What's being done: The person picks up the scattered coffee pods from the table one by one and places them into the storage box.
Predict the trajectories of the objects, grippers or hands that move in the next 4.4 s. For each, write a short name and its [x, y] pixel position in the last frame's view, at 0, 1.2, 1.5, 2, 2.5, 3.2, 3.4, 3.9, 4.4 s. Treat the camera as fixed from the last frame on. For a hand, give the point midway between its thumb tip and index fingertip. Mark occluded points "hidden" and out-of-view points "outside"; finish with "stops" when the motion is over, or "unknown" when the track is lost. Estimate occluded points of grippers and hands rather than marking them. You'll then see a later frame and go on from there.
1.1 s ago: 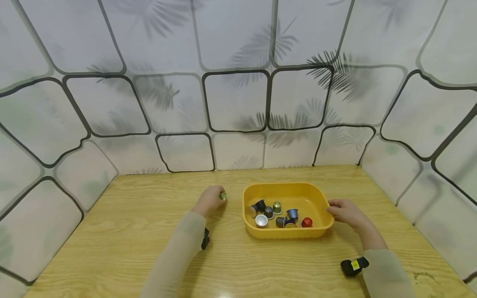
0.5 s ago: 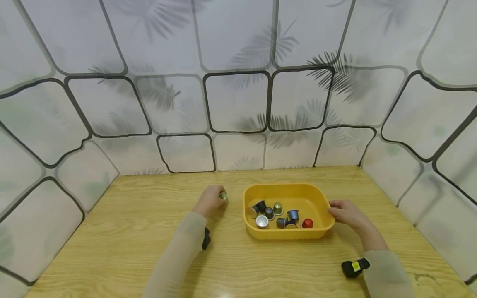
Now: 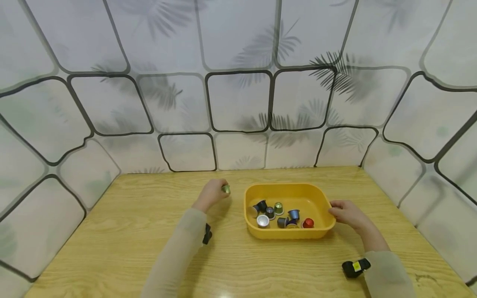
green coffee pod: [226, 189] [265, 173] [274, 171] [288, 176] [297, 185] [299, 195] [298, 198] [297, 202] [297, 203]
left hand: [229, 190] [269, 176] [277, 174] [290, 179] [297, 188] [299, 199] [298, 201] [298, 205] [298, 206]

